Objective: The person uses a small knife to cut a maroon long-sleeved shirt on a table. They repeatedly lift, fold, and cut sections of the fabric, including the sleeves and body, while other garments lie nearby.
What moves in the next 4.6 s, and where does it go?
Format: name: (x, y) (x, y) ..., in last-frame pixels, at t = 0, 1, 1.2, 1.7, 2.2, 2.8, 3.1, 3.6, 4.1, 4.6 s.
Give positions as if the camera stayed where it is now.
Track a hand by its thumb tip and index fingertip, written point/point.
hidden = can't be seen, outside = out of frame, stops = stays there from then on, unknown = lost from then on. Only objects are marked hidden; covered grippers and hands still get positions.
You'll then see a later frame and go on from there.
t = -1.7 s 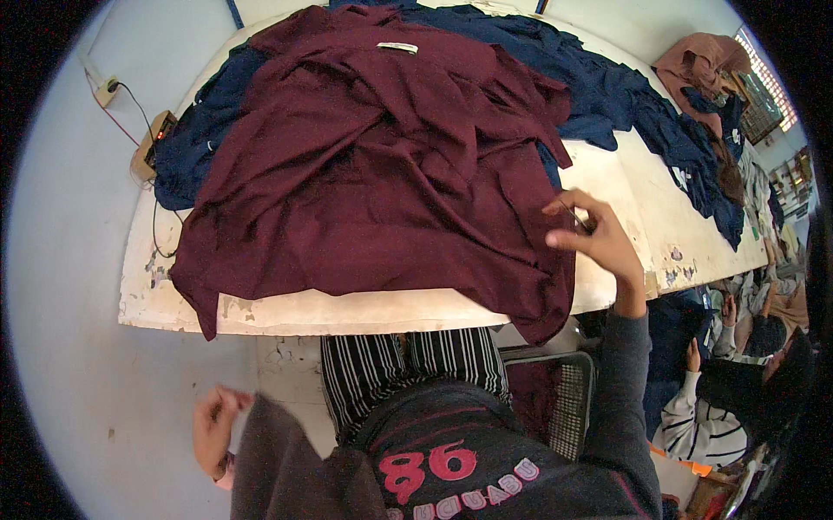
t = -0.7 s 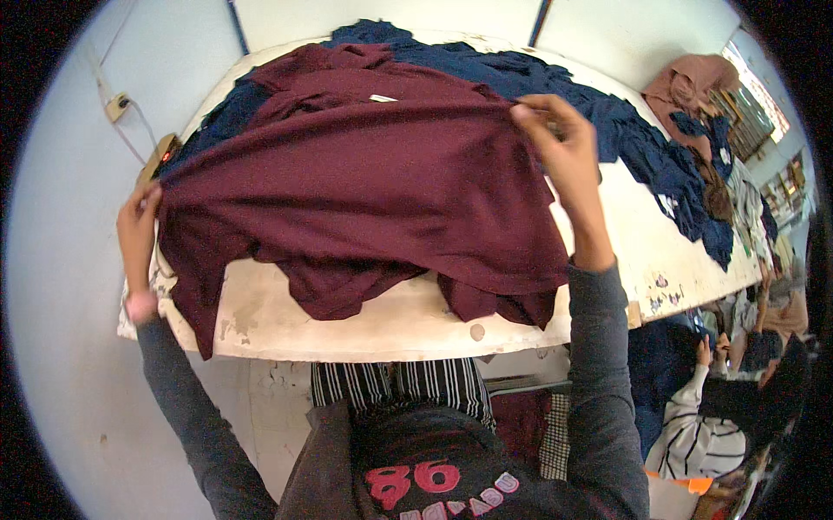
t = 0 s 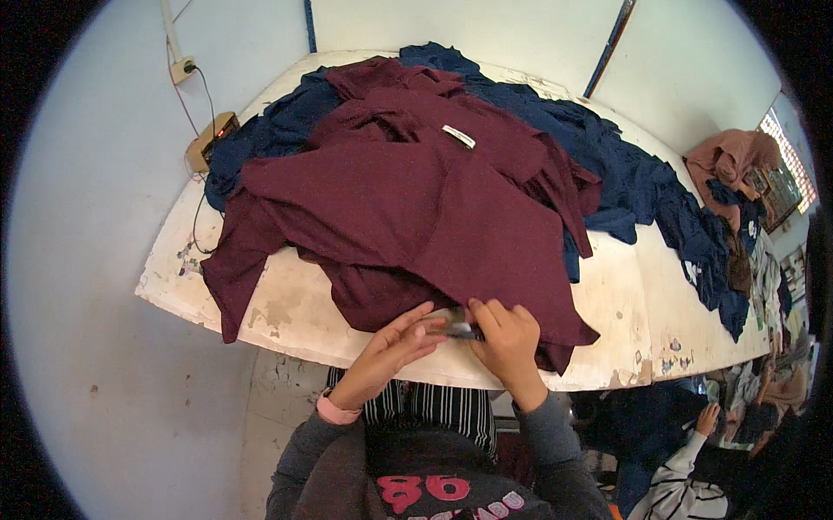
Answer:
maroon long-sleeved shirt: (410, 214) (390, 246) (391, 251) (389, 254) (389, 252) (397, 268) (413, 282) (557, 441) hidden hidden
maroon long-sleeved shirt: (384, 75) (384, 75) (384, 75) (384, 75) (384, 75) (384, 75) (384, 75) (455, 172) (416, 200) (398, 190)
small black thread snips: (461, 328) (467, 385) (453, 404) (448, 366) (528, 394) (571, 313) (582, 288) (548, 291) (502, 295) (443, 299)
left hand: (420, 327)/(431, 306) (307, 310)/(278, 290) (418, 400)/(415, 373) (406, 366)/(405, 364) (425, 387)/(405, 324) (444, 453)/(494, 444) (398, 386)/(398, 340) (404, 205)/(396, 178) (238, 212)/(226, 203) (372, 242)/(333, 227)
right hand: (470, 330)/(470, 304) (469, 388)/(453, 364) (446, 404)/(430, 383) (417, 366)/(419, 354) (494, 409)/(480, 399) (523, 274)/(547, 220) (569, 291)/(571, 266) (670, 432)/(675, 424) (682, 414)/(676, 410) (415, 300)/(409, 290)

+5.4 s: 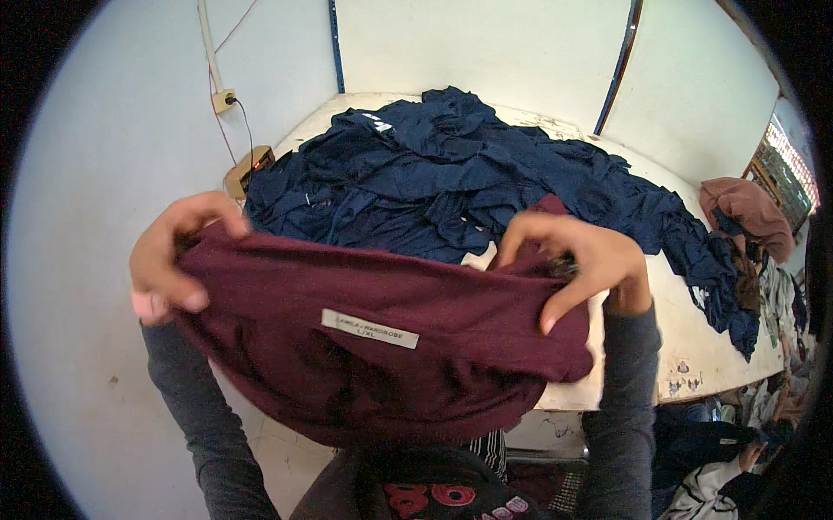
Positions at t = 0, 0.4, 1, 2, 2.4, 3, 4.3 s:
maroon long-sleeved shirt: (384, 338) (438, 103) (423, 316) (414, 309) (416, 311) (419, 315) (426, 314)
small black thread snips: (560, 266) outside (532, 310) (435, 375) (429, 371) (511, 332) (481, 377)

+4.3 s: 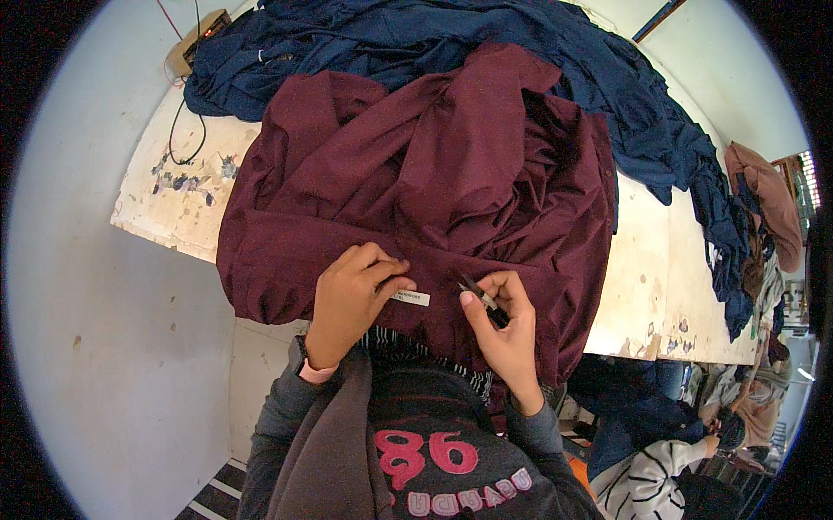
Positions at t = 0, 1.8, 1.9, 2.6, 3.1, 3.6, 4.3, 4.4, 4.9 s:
maroon long-sleeved shirt: (423, 208) (415, 221) (416, 222) (415, 216) (410, 212) (406, 216) (406, 213) (406, 203) (374, 185)
small black thread snips: (485, 300) (456, 331) (449, 330) (453, 317) (418, 293) (410, 297) (622, 302) (602, 318) (511, 298)
left hand: (402, 274)/(399, 265) (358, 300)/(364, 258) (360, 299)/(367, 260) (371, 307)/(372, 260) (381, 327)/(387, 285) (384, 324)/(395, 286) (318, 257)/(316, 200) (231, 182)/(243, 117) (198, 239)/(221, 203)
right hand: (464, 293)/(481, 290) (452, 346)/(460, 324) (446, 344)/(454, 325) (446, 328)/(458, 312) (416, 305)/(424, 288) (413, 306)/(420, 291) (599, 280)/(591, 286) (574, 285)/(575, 290) (465, 293)/(483, 257)

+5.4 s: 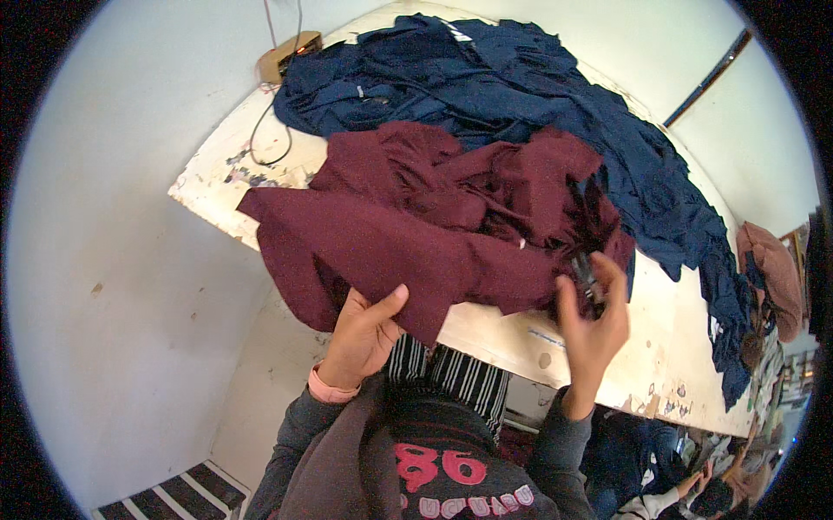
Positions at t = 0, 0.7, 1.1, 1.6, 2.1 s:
maroon long-sleeved shirt: (436, 227) (454, 237) stops
small black thread snips: (587, 283) (489, 386) (456, 339) (462, 334) (551, 358)
left hand: (399, 289)/(397, 252) (405, 290)/(400, 244) (429, 298)/(428, 252) (432, 305)/(428, 256) (421, 319)/(411, 257)
right hand: (569, 288)/(591, 262) (470, 385)/(463, 370) (481, 353)/(466, 326) (475, 349)/(477, 325) (516, 320)/(532, 300)

